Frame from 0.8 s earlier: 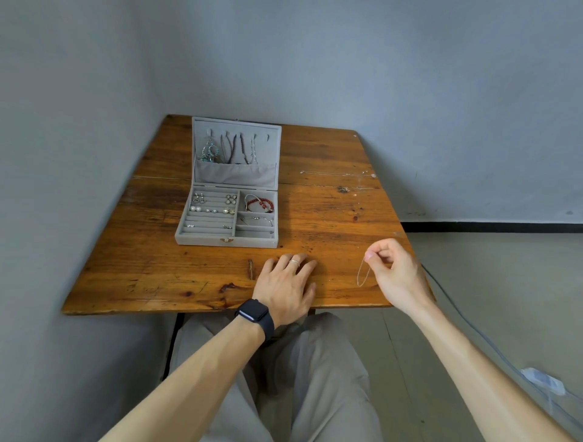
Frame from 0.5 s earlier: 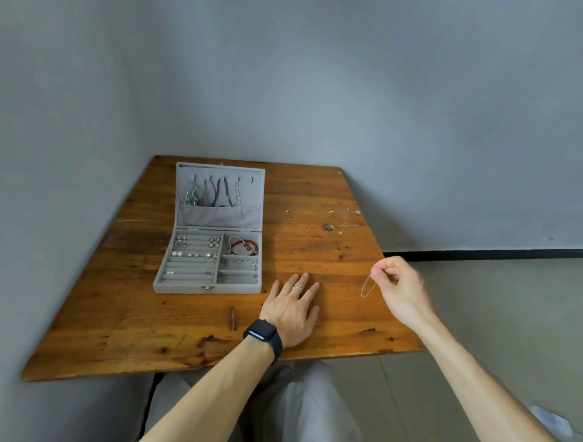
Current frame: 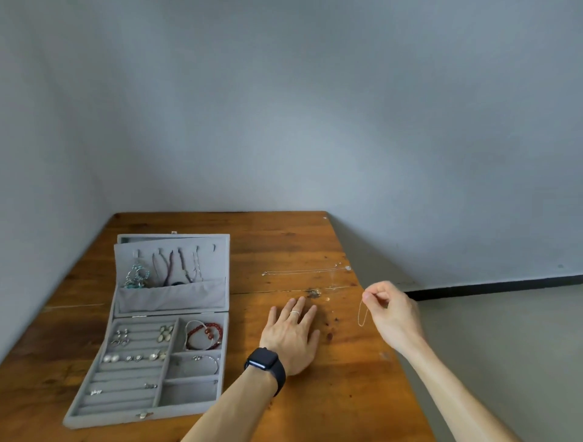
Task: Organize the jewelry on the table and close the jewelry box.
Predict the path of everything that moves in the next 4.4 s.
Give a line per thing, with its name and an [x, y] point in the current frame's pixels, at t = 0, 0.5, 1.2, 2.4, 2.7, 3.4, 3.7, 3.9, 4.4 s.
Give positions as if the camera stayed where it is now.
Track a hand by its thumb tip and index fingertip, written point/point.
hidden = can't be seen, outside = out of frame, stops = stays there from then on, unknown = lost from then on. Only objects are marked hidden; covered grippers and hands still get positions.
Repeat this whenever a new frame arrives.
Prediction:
thin silver chain bracelet: [363, 313] [330, 274] [343, 280] [340, 280] stops
left hand: [318, 326]/[314, 300] [324, 308]/[318, 285] [324, 309]/[318, 286] [327, 292]/[319, 272] [311, 311]/[306, 291] [159, 383]/[167, 344] [108, 362]/[109, 326] [110, 325]/[96, 299] [118, 266]/[116, 241]
right hand: [366, 294]/[364, 297] [335, 256]/[334, 257] [356, 270]/[356, 271] [360, 274]/[357, 270] [349, 300]/[346, 290] [232, 394]/[236, 366] [215, 372]/[228, 339] [219, 365]/[229, 333] [220, 363]/[229, 333]

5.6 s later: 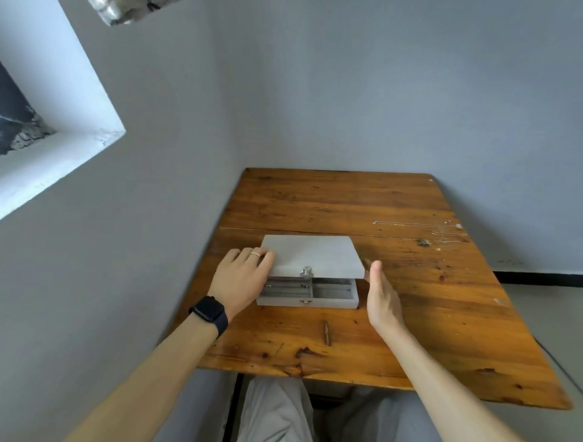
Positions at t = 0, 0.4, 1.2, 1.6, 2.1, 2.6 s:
left hand: [251, 276]/[262, 261] [260, 282]/[281, 253] [292, 276]/[288, 253] stops
right hand: [375, 262]/[367, 259] [350, 277]/[356, 268] [343, 285]/[351, 266] [311, 297]/[352, 266] [305, 307]/[352, 268] [309, 308]/[351, 270]

